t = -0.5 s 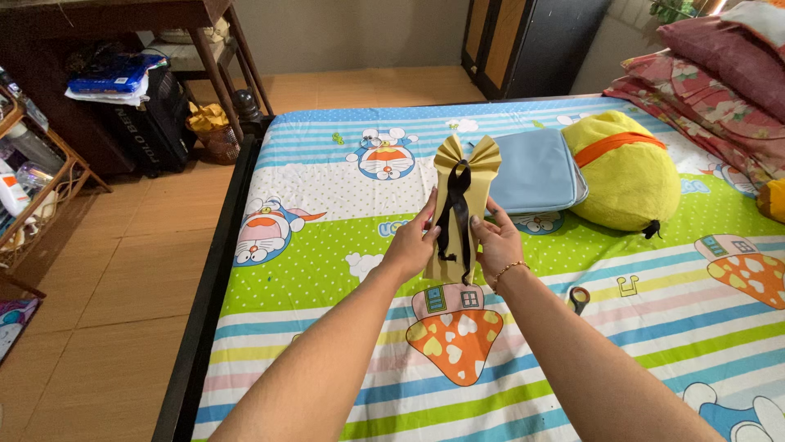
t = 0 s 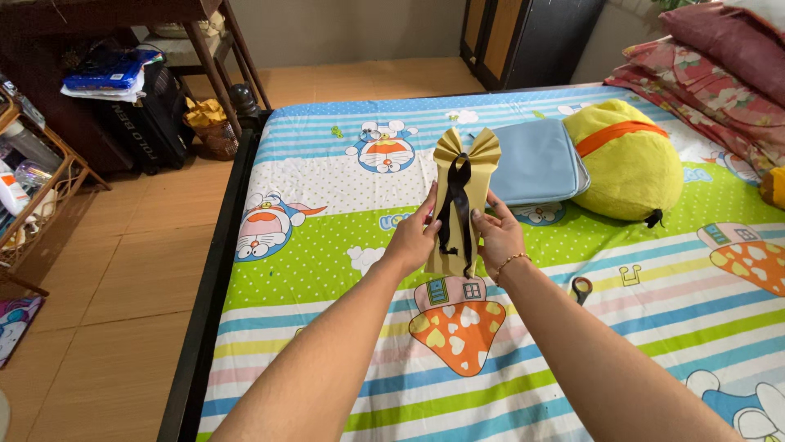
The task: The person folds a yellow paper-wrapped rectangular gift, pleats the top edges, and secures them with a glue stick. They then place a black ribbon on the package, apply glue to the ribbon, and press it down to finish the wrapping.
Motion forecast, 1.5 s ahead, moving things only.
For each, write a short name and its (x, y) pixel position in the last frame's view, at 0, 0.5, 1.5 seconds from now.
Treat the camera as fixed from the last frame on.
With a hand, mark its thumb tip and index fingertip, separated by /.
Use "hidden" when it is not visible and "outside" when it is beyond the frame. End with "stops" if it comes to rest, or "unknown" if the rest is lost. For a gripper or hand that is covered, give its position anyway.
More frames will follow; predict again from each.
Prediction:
yellow wrapped gift with black ribbon: (460, 204) (453, 217) (434, 298)
left hand: (439, 224)/(435, 179) (440, 255)/(422, 205) (426, 306)/(419, 293)
right hand: (473, 213)/(482, 189) (470, 223)/(474, 202) (480, 279)/(473, 278)

